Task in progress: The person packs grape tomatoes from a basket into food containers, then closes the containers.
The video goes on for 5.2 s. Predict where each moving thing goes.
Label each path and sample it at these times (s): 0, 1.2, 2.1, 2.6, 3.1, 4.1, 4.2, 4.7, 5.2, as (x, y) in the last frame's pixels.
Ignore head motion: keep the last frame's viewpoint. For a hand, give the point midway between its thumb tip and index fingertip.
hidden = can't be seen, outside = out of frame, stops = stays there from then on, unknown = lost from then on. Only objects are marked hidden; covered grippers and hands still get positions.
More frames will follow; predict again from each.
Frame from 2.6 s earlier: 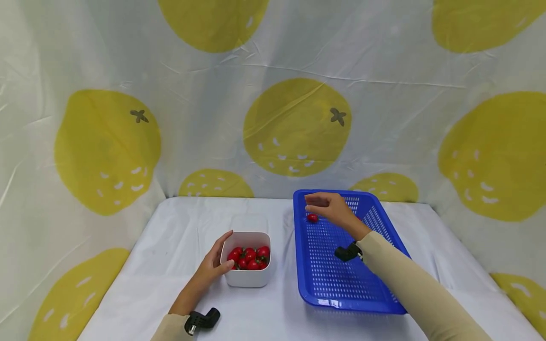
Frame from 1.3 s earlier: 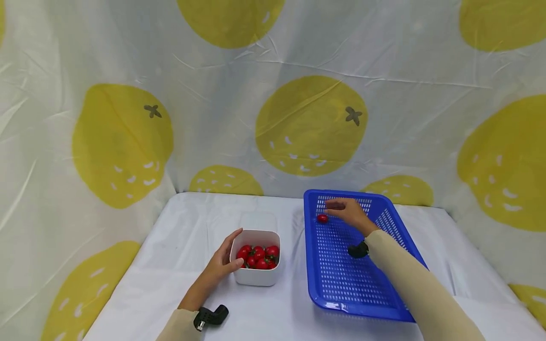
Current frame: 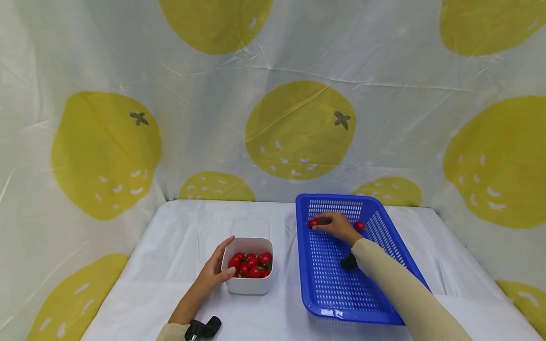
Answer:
red grape tomato: (313, 224) (313, 224) (313, 223) (314, 217) (313, 211) (295, 211) (292, 214) (277, 225) (270, 229)
right hand: (320, 225) (320, 225) (321, 225) (322, 218) (322, 213) (303, 213) (299, 216) (284, 227) (276, 232)

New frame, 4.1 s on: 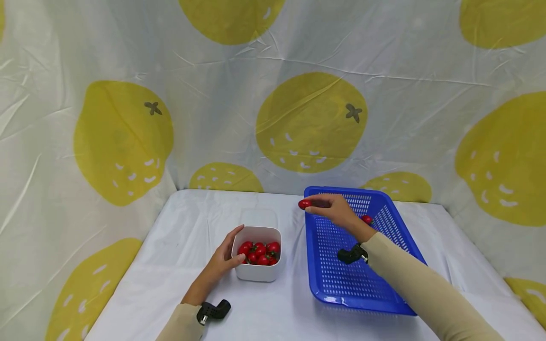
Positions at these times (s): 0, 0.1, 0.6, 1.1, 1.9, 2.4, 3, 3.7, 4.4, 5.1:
red grape tomato: (305, 204) (301, 206) (286, 217) (279, 220) (272, 223) (266, 241) stops
right hand: (312, 206) (308, 208) (293, 218) (285, 223) (279, 225) (279, 223) (280, 222) (300, 211) (335, 199) (376, 198)

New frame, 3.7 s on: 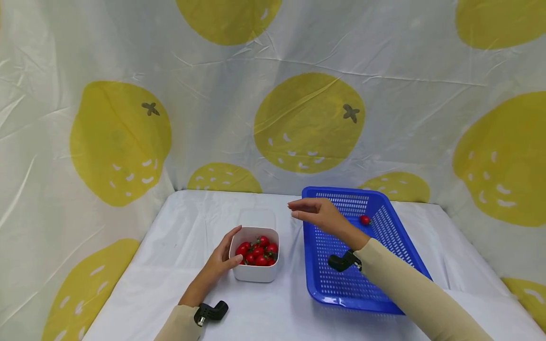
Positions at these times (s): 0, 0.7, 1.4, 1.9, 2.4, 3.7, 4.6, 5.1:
right hand: (298, 211) (333, 199) (373, 198) (402, 198) (419, 204) (413, 228) stops

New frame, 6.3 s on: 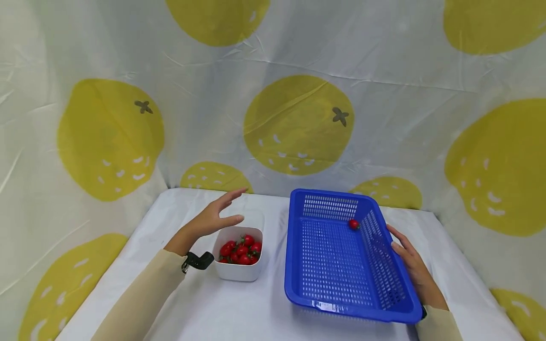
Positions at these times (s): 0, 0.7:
left hand: (250, 204) (302, 191)

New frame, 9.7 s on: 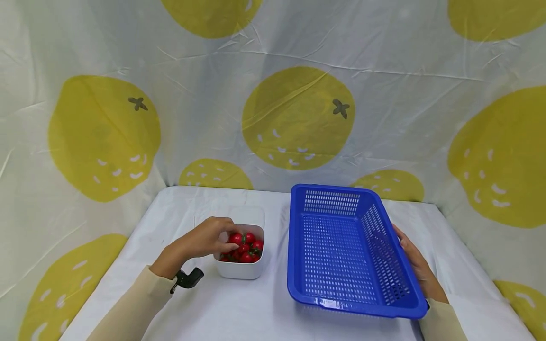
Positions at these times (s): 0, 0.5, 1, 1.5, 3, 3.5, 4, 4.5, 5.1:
left hand: (245, 244) (243, 249) (242, 249) (241, 248) (229, 228) (224, 212) (226, 196) (227, 185) (232, 189)
right hand: (403, 233) (404, 234) (404, 234) (411, 234) (426, 198) (369, 182) (312, 174) (278, 178) (265, 189)

